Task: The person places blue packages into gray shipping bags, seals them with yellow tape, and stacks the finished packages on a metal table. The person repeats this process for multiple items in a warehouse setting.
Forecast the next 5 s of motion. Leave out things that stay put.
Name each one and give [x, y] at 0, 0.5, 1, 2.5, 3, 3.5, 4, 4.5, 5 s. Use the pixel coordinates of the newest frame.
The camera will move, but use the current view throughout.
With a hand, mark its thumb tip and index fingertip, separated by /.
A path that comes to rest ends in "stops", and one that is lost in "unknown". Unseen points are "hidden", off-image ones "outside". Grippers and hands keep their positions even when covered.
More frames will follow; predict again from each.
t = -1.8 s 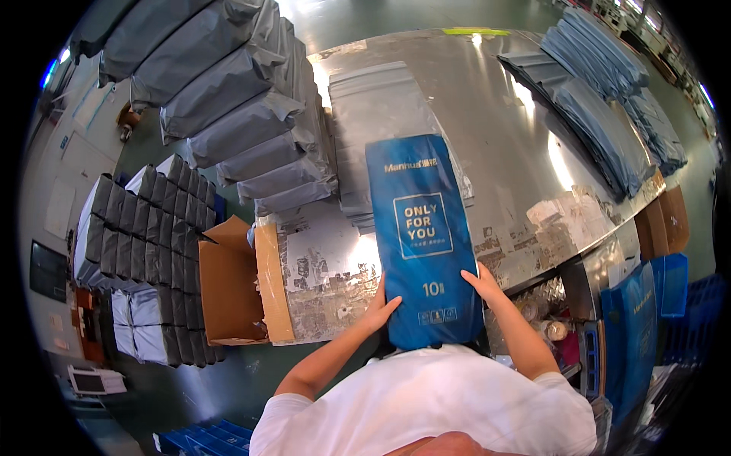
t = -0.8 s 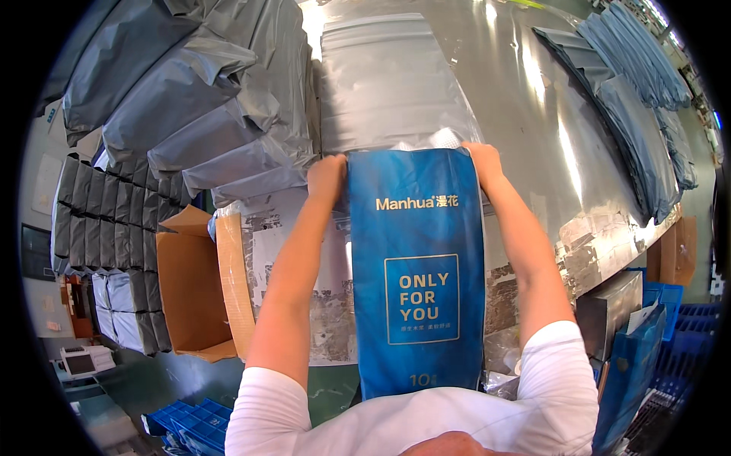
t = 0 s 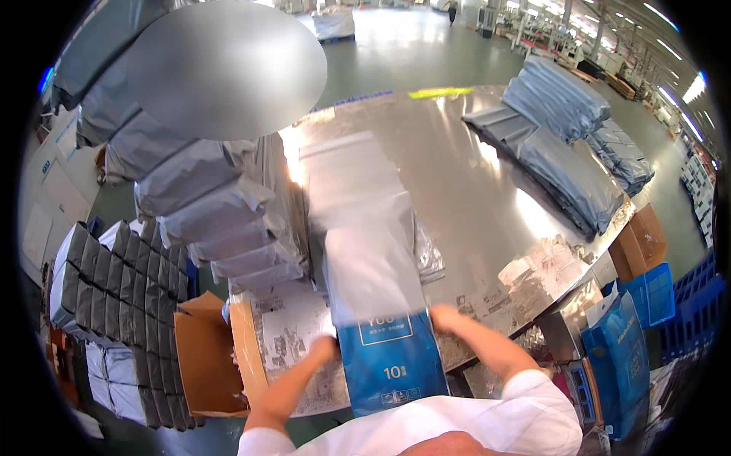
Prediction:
gray shipping bag: [365, 234] [378, 258] [376, 254] [376, 257] [376, 257] [375, 248] [372, 259] [368, 251] [375, 242]
left hand: [340, 352]/[335, 350] [341, 348]/[343, 347] [354, 367]/[353, 375] [330, 355]/[349, 345] [325, 371]/[341, 360] [342, 349]/[350, 344] [327, 328]/[331, 345] [331, 306]/[332, 303] [357, 301]/[331, 258]
right hand: [431, 326]/[433, 323] [451, 319]/[451, 316] [417, 353]/[424, 348] [473, 327]/[465, 321] [503, 391]/[501, 389] [452, 320]/[445, 318] [438, 306]/[444, 319] [428, 278]/[419, 273] [435, 299]/[412, 299]

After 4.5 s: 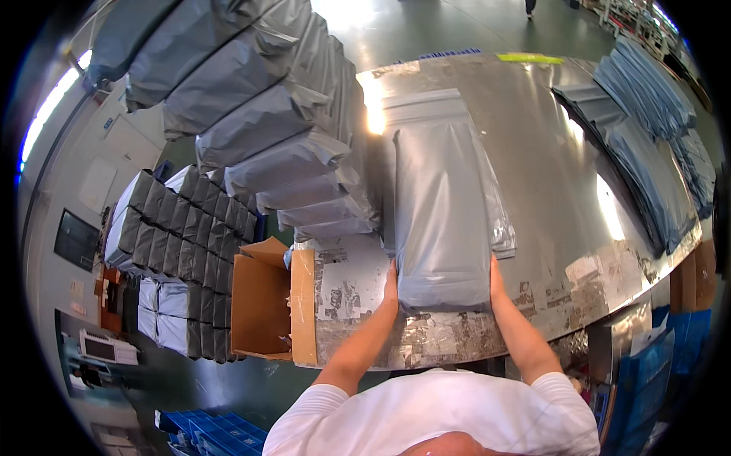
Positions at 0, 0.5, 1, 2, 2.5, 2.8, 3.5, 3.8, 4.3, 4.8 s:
gray shipping bag: [442, 214] [450, 209] [360, 6] hidden hidden hidden hidden hidden hidden hidden
blue Manhua package: [642, 388] [642, 388] [642, 388] [642, 388] [647, 404] [655, 381] [572, 166] [571, 161] [575, 154] [621, 123]
left hand: [394, 266]/[397, 263] [420, 272]/[402, 222] [248, 238]/[113, 186] [182, 110]/[161, 98] [397, 334]/[402, 332] [394, 320]/[398, 317] [497, 247]/[496, 240] [518, 207]/[520, 210] [520, 195]/[524, 200] [553, 169]/[548, 156]
right hand: [497, 254]/[489, 248] [499, 282]/[477, 275] [522, 76]/[458, 51] [290, 177]/[280, 167] [630, 343]/[629, 346] [626, 334]/[628, 332] [601, 223]/[594, 227] [594, 232]/[581, 230] [598, 207]/[581, 204] [618, 185]/[621, 172]

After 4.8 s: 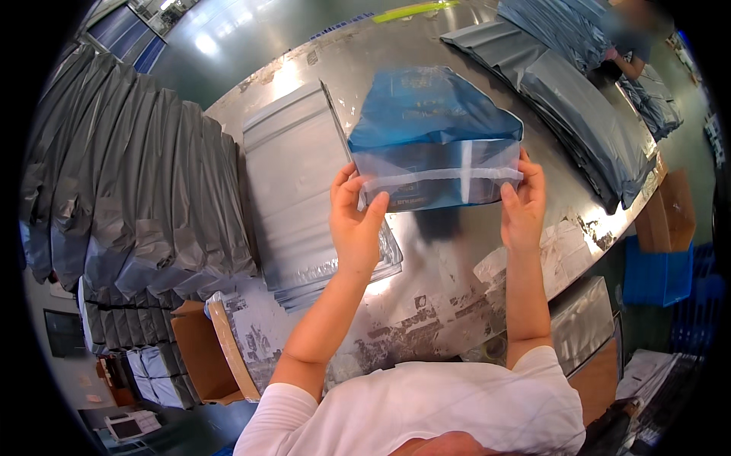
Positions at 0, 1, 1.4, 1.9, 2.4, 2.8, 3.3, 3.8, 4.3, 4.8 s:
blue Manhua package: [434, 131] [465, 163] [512, 194] [510, 192] [448, 217] [457, 250] [367, 299] [344, 298] [347, 337] [347, 337]
left hand: [381, 195]/[370, 178] [383, 256]/[389, 263] [405, 252]/[404, 253] [393, 240]/[394, 243] [384, 253]/[392, 246] [407, 260]/[405, 246] [319, 328]/[309, 293] [311, 316]/[325, 307] [268, 344]/[282, 331] [277, 297]/[278, 292]
right hand: [506, 186]/[515, 158] [527, 236]/[520, 231] [530, 249]/[525, 244] [532, 224]/[521, 232] [516, 242]/[512, 228] [486, 269]/[487, 244] [422, 333]/[426, 300] [380, 311]/[386, 294] [397, 335]/[398, 322] [381, 266]/[382, 265]

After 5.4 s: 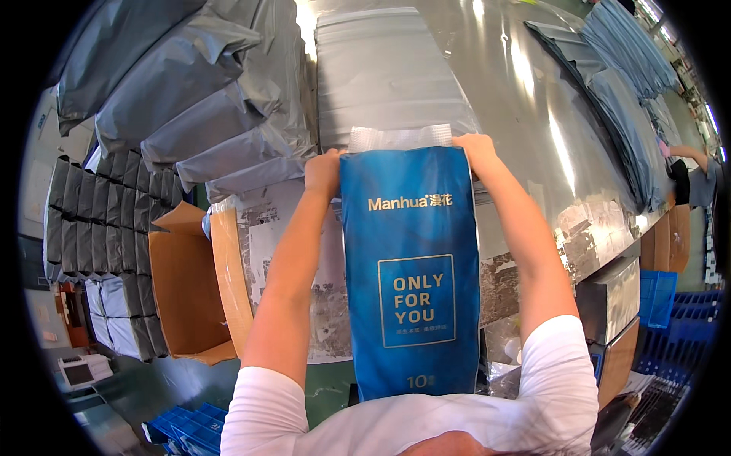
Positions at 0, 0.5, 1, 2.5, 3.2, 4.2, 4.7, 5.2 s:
gray shipping bag: [386, 82] [397, 99] [400, 106] [420, 136] [422, 147] [423, 144] [426, 144] [429, 154]
left hand: [340, 162]/[336, 164] [337, 174]/[338, 171] [346, 218]/[341, 215] [361, 275]/[355, 286] [359, 282]/[364, 286] [365, 283]/[370, 286] [370, 281]/[378, 285] [347, 292]/[352, 283]
right hand: [455, 153]/[462, 154] [474, 167]/[474, 164] [468, 213]/[470, 210] [419, 224]/[423, 203] [415, 259]/[412, 260] [381, 283]/[381, 276] [391, 277]/[390, 274] [518, 379]/[516, 374]

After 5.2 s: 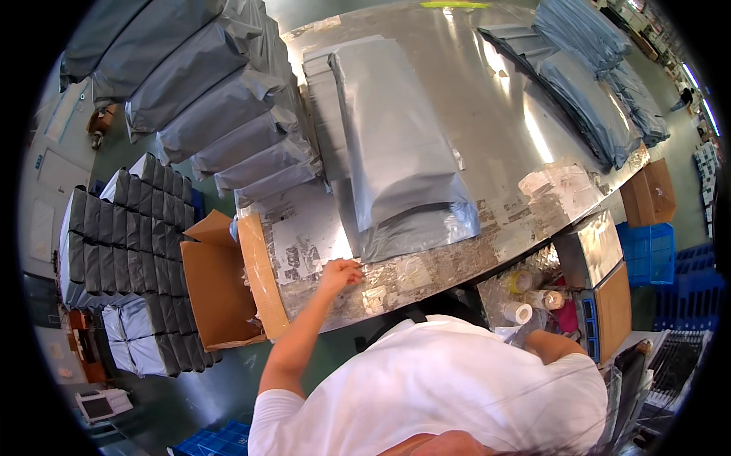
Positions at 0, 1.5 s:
gray shipping bag: [402, 150] [387, 152]
left hand: [353, 267]/[357, 260] [344, 225]/[343, 225]
right hand: [519, 337]/[516, 333] [448, 199]/[449, 194]

